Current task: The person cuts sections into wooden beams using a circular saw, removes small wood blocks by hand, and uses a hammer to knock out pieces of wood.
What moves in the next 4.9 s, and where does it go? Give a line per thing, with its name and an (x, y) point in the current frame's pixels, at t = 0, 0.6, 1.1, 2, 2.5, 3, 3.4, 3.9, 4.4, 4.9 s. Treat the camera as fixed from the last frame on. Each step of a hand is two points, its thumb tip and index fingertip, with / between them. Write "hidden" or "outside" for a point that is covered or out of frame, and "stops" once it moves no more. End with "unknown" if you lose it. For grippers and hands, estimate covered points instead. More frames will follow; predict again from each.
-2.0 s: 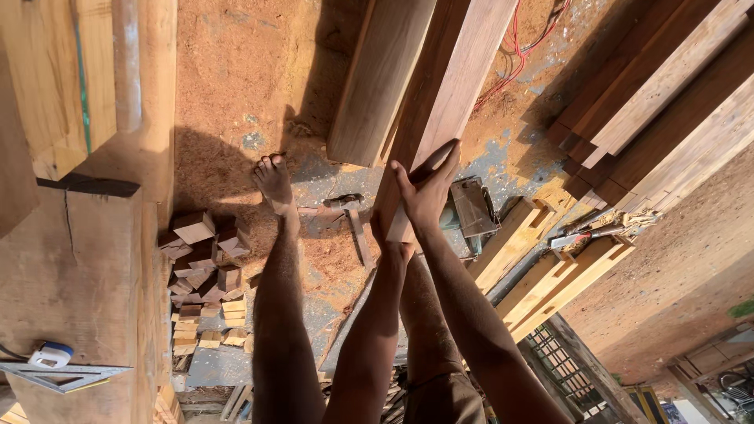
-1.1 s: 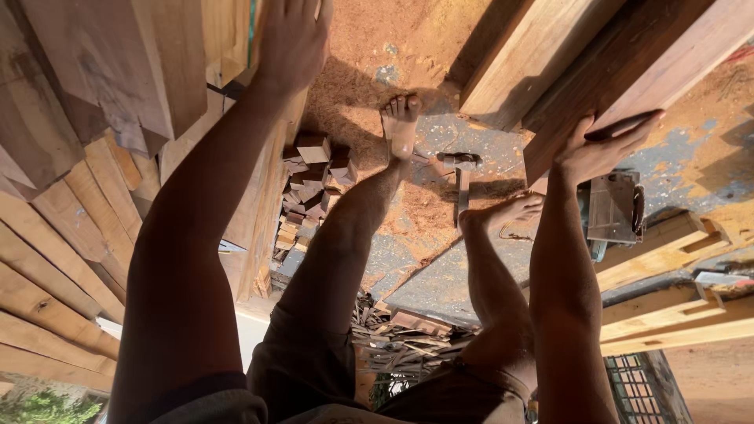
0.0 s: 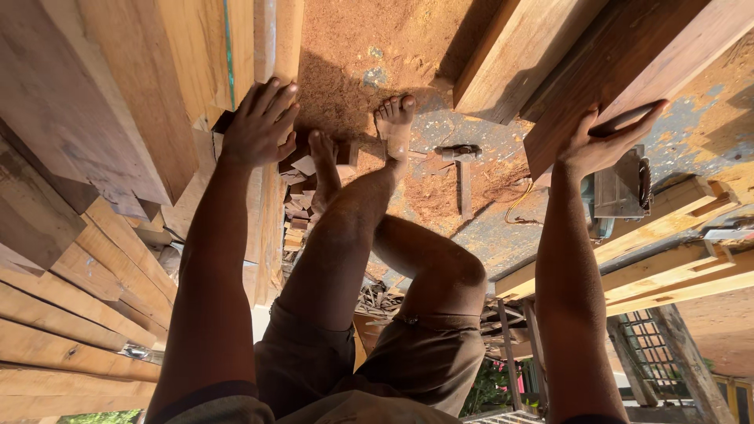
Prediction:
reddish-brown wooden beam: (636, 73) (635, 69) outside outside (604, 312) (604, 312) (604, 312) outside outside outside
left hand: (291, 132)/(291, 105) (293, 128)/(291, 105) (296, 131)/(298, 106) (298, 135)/(304, 110) (298, 110)/(318, 100) (357, 144)/(368, 122) (594, 270)/(644, 242) (603, 46)/(714, 72) (589, 51)/(647, 59) (569, 134)/(636, 133)
right hand: (597, 105)/(664, 105) (603, 104)/(670, 103) (600, 108)/(674, 105) (604, 106)/(676, 109) (480, 164)/(511, 179) (436, 171)/(445, 164) (479, 178)/(497, 179) (565, 135)/(612, 157) (536, 154)/(580, 166) (557, 196)/(583, 199)

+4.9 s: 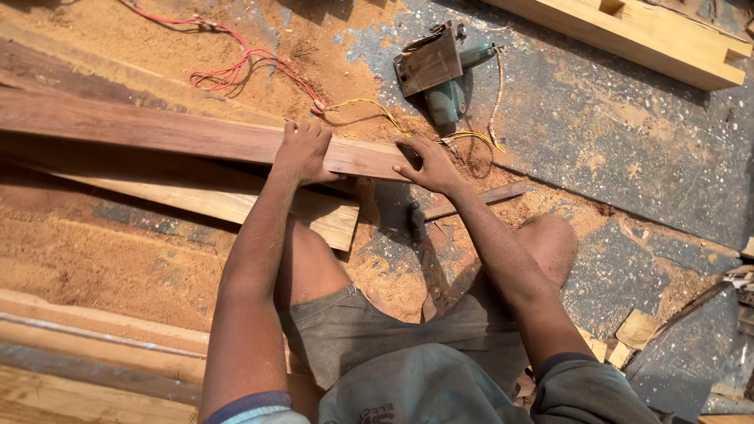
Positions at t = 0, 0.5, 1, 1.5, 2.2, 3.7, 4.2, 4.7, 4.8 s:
reddish-brown wooden beam: (206, 137) (278, 122) (255, 110) (228, 117) (256, 149) (240, 164) (237, 165) stops
teal and silver circular saw: (438, 73) (438, 73) (441, 85) (422, 101) (526, 193) (411, 228) (407, 226) stops
left hand: (338, 180)/(328, 133) (340, 182)/(328, 139) (340, 183)/(326, 142) (339, 181)/(324, 140) (345, 179)/(343, 121) (394, 179)/(379, 138) stops
right hand: (406, 162)/(410, 134) (515, 66)/(511, 67) (484, 61)/(477, 68) (457, 81)/(453, 75) (560, 174)/(576, 145) (466, 204)/(476, 185) (460, 205)/(471, 187) (456, 211)/(467, 194) (455, 212)/(467, 196)

